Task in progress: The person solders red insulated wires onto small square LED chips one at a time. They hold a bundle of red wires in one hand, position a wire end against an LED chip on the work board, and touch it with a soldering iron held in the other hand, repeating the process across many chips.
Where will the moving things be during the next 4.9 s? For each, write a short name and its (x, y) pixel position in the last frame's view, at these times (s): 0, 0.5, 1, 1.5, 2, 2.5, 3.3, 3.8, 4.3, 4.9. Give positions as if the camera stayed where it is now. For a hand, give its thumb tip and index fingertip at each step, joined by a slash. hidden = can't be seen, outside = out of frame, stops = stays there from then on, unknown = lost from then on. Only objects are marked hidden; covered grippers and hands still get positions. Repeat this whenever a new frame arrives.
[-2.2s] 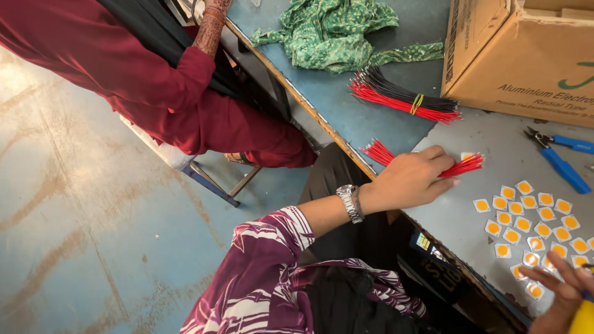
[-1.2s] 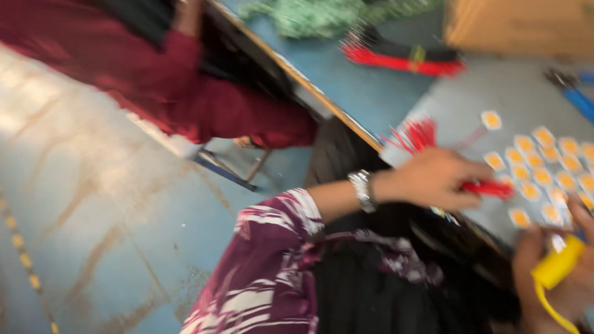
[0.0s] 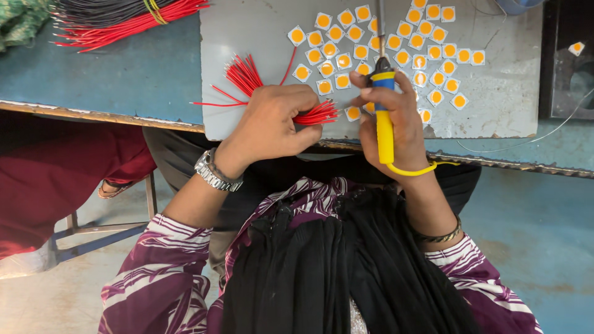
bundle of red wires: (280, 106) (295, 121) (301, 125) (300, 126) (301, 126) (303, 126) (322, 115) (307, 121) (290, 126) (287, 126)
yellow and blue soldering iron: (382, 91) (379, 98) (463, 138) (494, 174) (465, 172) (480, 174) (487, 139) hidden hidden (538, 179)
square LED chip with yellow center: (353, 113) (355, 126) (358, 132) (356, 134) hidden hidden hidden hidden (346, 151) (347, 134)
left hand: (314, 128)/(304, 113) (327, 145)/(334, 126) (331, 145)/(344, 124) (331, 146)/(343, 126) (333, 148)/(343, 127) (337, 147)/(343, 129) (350, 138)/(349, 124) (336, 142)/(344, 127) (323, 147)/(331, 132) (323, 147)/(328, 130)
right hand: (361, 118)/(363, 96) (360, 136)/(365, 105) (442, 147)/(466, 115) (496, 173)/(506, 159) (455, 170)/(464, 159) (465, 170)/(473, 160) (492, 163)/(492, 158) unknown

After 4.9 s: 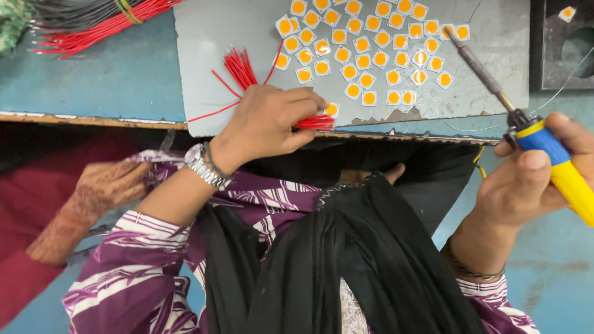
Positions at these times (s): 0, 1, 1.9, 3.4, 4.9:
bundle of red wires: (271, 109) (260, 98) (260, 98) (261, 98) (280, 107)
yellow and blue soldering iron: (540, 144) (548, 56) outside (519, 7) (542, 40)
square LED chip with yellow center: (330, 109) (321, 104) (320, 102) (322, 104) hidden
left hand: (311, 129)/(314, 111) (302, 125)/(296, 112) (301, 127)/(294, 109) (305, 126)/(302, 107) (316, 124)/(321, 104)
right hand: (539, 159)/(558, 126) (531, 57)/(560, 41) outside (497, 48)/(508, 11) (526, 36)/(553, 12)

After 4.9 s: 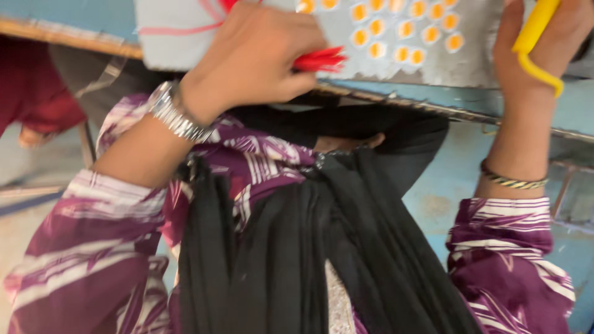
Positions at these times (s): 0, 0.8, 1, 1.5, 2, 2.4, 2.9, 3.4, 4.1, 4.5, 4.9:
bundle of red wires: (269, 45) (242, 20) (243, 18) (243, 16) (246, 19) (256, 27) (262, 30) (258, 22) (257, 18) stops
yellow and blue soldering iron: (543, 11) outside outside outside outside outside (480, 82) (465, 70) (478, 68) (475, 66) (514, 64)
square LED chip with yellow center: hidden (323, 45) (324, 44) (326, 41) (328, 42) (332, 47) (335, 40) (335, 36) stops
left hand: (309, 72)/(318, 48) (297, 69)/(295, 46) (297, 70)/(294, 46) (300, 68)/(294, 45) (299, 62)/(302, 43) (304, 67)/(315, 41) (312, 68)/(318, 37) (313, 67)/(316, 34) (311, 66)/(314, 34) (308, 67)/(309, 39) (308, 67)/(309, 39)
right hand: (529, 4)/outside outside outside outside outside outside (477, 82)/(474, 67) (458, 72)/(453, 59) (457, 65)/(459, 49) (457, 61)/(459, 46) (495, 64)/(493, 45)

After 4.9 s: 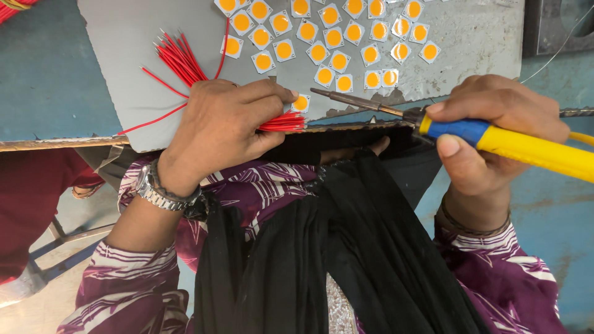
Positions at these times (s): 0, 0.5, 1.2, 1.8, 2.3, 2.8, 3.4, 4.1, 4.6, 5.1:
bundle of red wires: (225, 108) (226, 107) (224, 107) (214, 111) (126, 92) (132, 95) (176, 81) (206, 103) (217, 112) (216, 107)
yellow and blue soldering iron: (457, 130) (416, 145) (404, 156) (464, 139) (323, 37) (276, 69) (319, 62) (324, 70) (321, 71) (388, 84)
square LED chip with yellow center: (227, 4) (227, 4) (227, 4) (227, 4) (176, 18) (175, 20) hidden hidden hidden hidden
square LED chip with yellow center: (300, 103) (300, 103) (299, 104) (287, 102) (287, 102) (245, 86) (292, 95) stops
left hand: (281, 133)/(276, 112) (279, 129)/(270, 115) (278, 130)/(270, 114) (266, 129)/(252, 117) (176, 62)/(158, 65) (183, 69)/(163, 65) (233, 89)/(227, 72) (259, 121)/(253, 105) (262, 127)/(253, 119) (264, 116)/(259, 109)
right hand: (435, 136)/(440, 107) (400, 146)/(403, 122) (389, 156)/(387, 136) (440, 144)/(451, 109) (311, 76)/(311, 42) (282, 94)/(252, 75) (286, 103)/(299, 76) (298, 100)/(307, 80) (296, 98)/(307, 79) (363, 99)/(384, 59)

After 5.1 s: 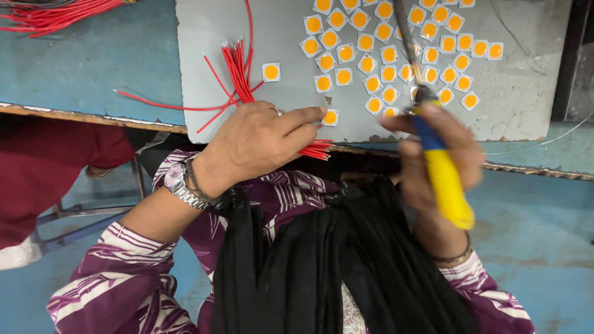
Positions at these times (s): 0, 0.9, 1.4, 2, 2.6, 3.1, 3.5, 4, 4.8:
bundle of red wires: (264, 121) (267, 123) (266, 123) (261, 124) (262, 122) (236, 107) (205, 87) (229, 88) (264, 119)
yellow and blue soldering iron: (428, 130) (444, 162) (432, 172) (424, 172) (439, 176) (491, 145) (357, 84) (382, 103) (375, 111)
square LED chip with yellow center: (329, 118) (331, 116) (330, 116) (327, 117) (327, 118) (304, 85) (255, 12) (273, 25) (273, 25)
square LED chip with yellow center: (323, 83) (323, 83) (323, 83) (323, 83) (323, 83) (323, 83) (323, 83) (338, 106) (342, 120)
left hand: (304, 136)/(302, 130) (301, 133)/(302, 129) (302, 135)/(303, 130) (301, 136)/(300, 130) (300, 137)/(302, 130) (277, 120)/(279, 101) (259, 80)/(245, 78) (283, 87)/(275, 79) (309, 149)/(314, 130)
right hand: (402, 138)/(428, 107) (430, 162)/(439, 146) (413, 168)/(427, 147) (402, 168)/(414, 149) (421, 170)/(434, 149) (479, 167)/(509, 120) (346, 105)/(348, 84) (355, 120)/(370, 101) (351, 127)/(363, 105)

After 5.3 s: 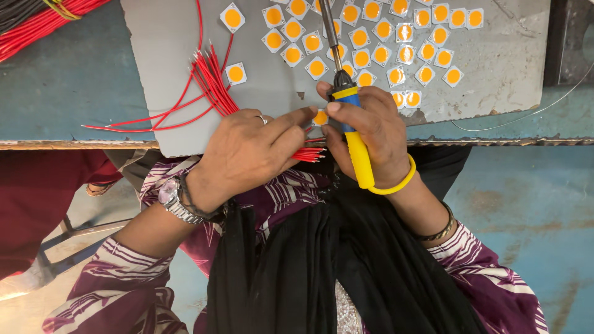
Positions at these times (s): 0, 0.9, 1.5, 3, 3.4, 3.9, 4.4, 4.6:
bundle of red wires: (247, 128) (257, 129) (260, 128) (261, 129) (260, 131) (208, 110) (205, 106) (205, 105)
yellow and blue soldering iron: (349, 109) (495, 150) (447, 159) (424, 181) (443, 172) (452, 114) (367, 73) (378, 70)
square LED chip with yellow center: (320, 118) (326, 116) (326, 116) (325, 118) (325, 117) (266, 61) (282, 71) (283, 68)
left hand: (295, 154)/(296, 131) (302, 136)/(298, 128) (304, 136)/(301, 129) (302, 137)/(302, 127) (303, 139)/(303, 129) (262, 117)/(261, 94) (265, 107)/(257, 90) (266, 103)/(257, 88)
right hand: (330, 122)/(334, 104) (500, 149)/(505, 128) (432, 158)/(444, 139) (403, 176)/(413, 158) (422, 169)/(433, 149) (437, 153)/(462, 96) (356, 98)/(350, 92) (355, 105)/(353, 88)

